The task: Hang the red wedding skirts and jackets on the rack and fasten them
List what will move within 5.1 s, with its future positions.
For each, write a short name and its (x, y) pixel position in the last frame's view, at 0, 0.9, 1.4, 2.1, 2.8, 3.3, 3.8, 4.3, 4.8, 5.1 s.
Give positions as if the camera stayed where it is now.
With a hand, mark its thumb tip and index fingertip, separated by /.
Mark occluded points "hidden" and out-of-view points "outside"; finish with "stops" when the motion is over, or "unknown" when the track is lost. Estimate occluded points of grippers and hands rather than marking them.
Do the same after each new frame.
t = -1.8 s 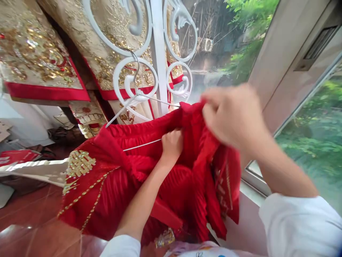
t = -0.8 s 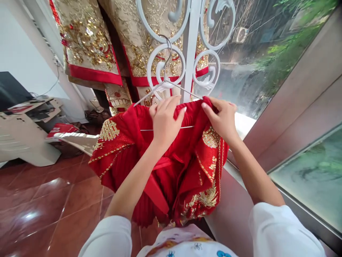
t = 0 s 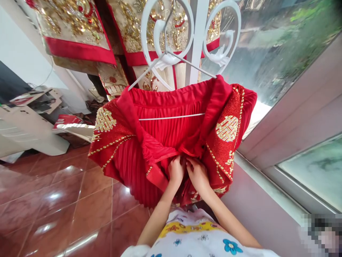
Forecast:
red pleated skirt: (171, 143) (172, 139) (168, 141) (162, 139) (173, 141) (162, 142) (162, 147) (172, 144) (175, 142) (175, 147)
left hand: (181, 159)/(183, 161) (180, 187)/(181, 183) (183, 181)/(184, 182) (169, 178)/(174, 177) (167, 181)/(172, 181) (174, 170)/(175, 171) (170, 173)/(171, 176) (169, 159)/(171, 162) (179, 187)/(179, 200) (165, 189)/(169, 180)
right hand: (189, 163)/(184, 158) (177, 184)/(179, 189) (181, 178)/(183, 192) (174, 177)/(177, 182) (166, 170)/(165, 177) (170, 166)/(168, 174) (165, 161)/(162, 174) (181, 163)/(180, 167) (171, 181)/(171, 182) (173, 181)/(174, 181)

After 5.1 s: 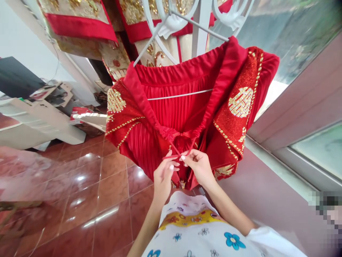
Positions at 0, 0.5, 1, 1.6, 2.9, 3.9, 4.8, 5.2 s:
red pleated skirt: (182, 125) (182, 126) (183, 127) (182, 130) (172, 136) (178, 138) (176, 143) (176, 144)
left hand: (174, 164)/(177, 157) (175, 146)/(168, 146) (162, 153)/(159, 153) unknown
right hand: (180, 157)/(181, 158) (179, 159)/(179, 162) (178, 160)/(179, 161) (179, 162)/(182, 164) (198, 117)/(200, 110) (193, 119)/(192, 121) (192, 100)/(188, 104) (190, 98)/(179, 92)

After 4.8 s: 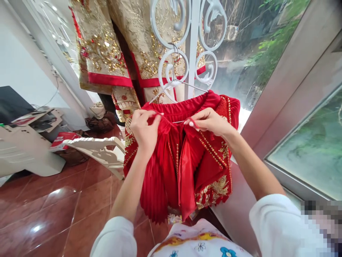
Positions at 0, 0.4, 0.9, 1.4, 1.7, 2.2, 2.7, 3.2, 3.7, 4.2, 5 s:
red pleated skirt: (179, 157) (179, 158) (179, 158) (179, 157) (179, 158) (180, 156) (176, 157) (176, 161) (161, 161) (179, 163) (177, 159)
left hand: (160, 116)/(159, 116) (184, 124)/(182, 125) (172, 129)/(174, 128) (172, 123)/(167, 121) (172, 124)/(168, 123) (161, 128)/(158, 123) (134, 116)/(137, 117) (129, 117)/(129, 120) (107, 105)/(107, 112) (115, 109)/(115, 119) (133, 104)/(133, 101)
right hand: (189, 125)/(186, 128) (187, 124)/(179, 120) (190, 124)/(188, 126) (192, 121)/(194, 122) (195, 124)/(198, 126) (210, 116)/(210, 112) (226, 120)/(228, 121) (218, 105)/(221, 106) (210, 132)/(209, 134) unknown

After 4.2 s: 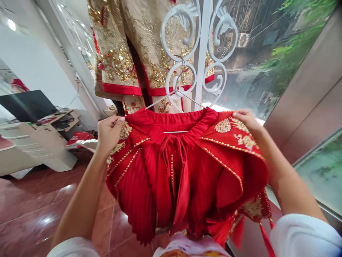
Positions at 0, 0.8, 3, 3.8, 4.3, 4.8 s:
red pleated skirt: (182, 175) (180, 169) (190, 171) stops
left hand: (121, 117)/(121, 127) (139, 113)/(139, 110) outside unknown

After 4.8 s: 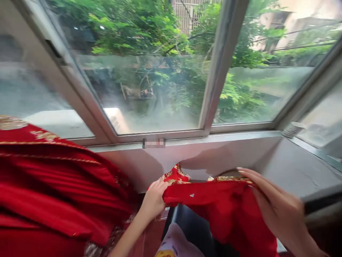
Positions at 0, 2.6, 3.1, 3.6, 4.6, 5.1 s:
red pleated skirt: (56, 193) (56, 193) (56, 193) (56, 193) (56, 193) (56, 181)
red jacket with gold embroidery: (227, 207) outside outside outside hidden outside
left hand: (167, 199)/(169, 195) outside outside outside unknown
right hand: (253, 187)/(240, 176) outside outside outside outside outside

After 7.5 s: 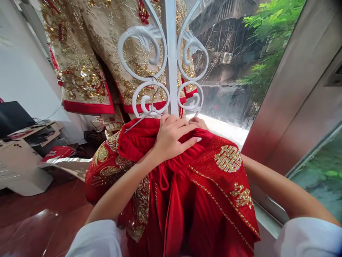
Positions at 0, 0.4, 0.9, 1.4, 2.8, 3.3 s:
red pleated skirt: (190, 193) (192, 190) (193, 187) (195, 193) (201, 195) (182, 216)
red jacket with gold embroidery: (118, 178) (121, 179) (126, 183) (128, 189) (130, 165) (160, 164)
left hand: (198, 137)/(196, 129) (199, 135)/(196, 132) (189, 135)/(190, 123) (111, 158)/(105, 150) (212, 152)/(222, 128) unknown
right hand: (186, 128)/(184, 128) (197, 116)/(197, 118) (217, 130)/(218, 135) (221, 123)/(225, 131) (250, 111)/(254, 121) (195, 209)/(188, 192)

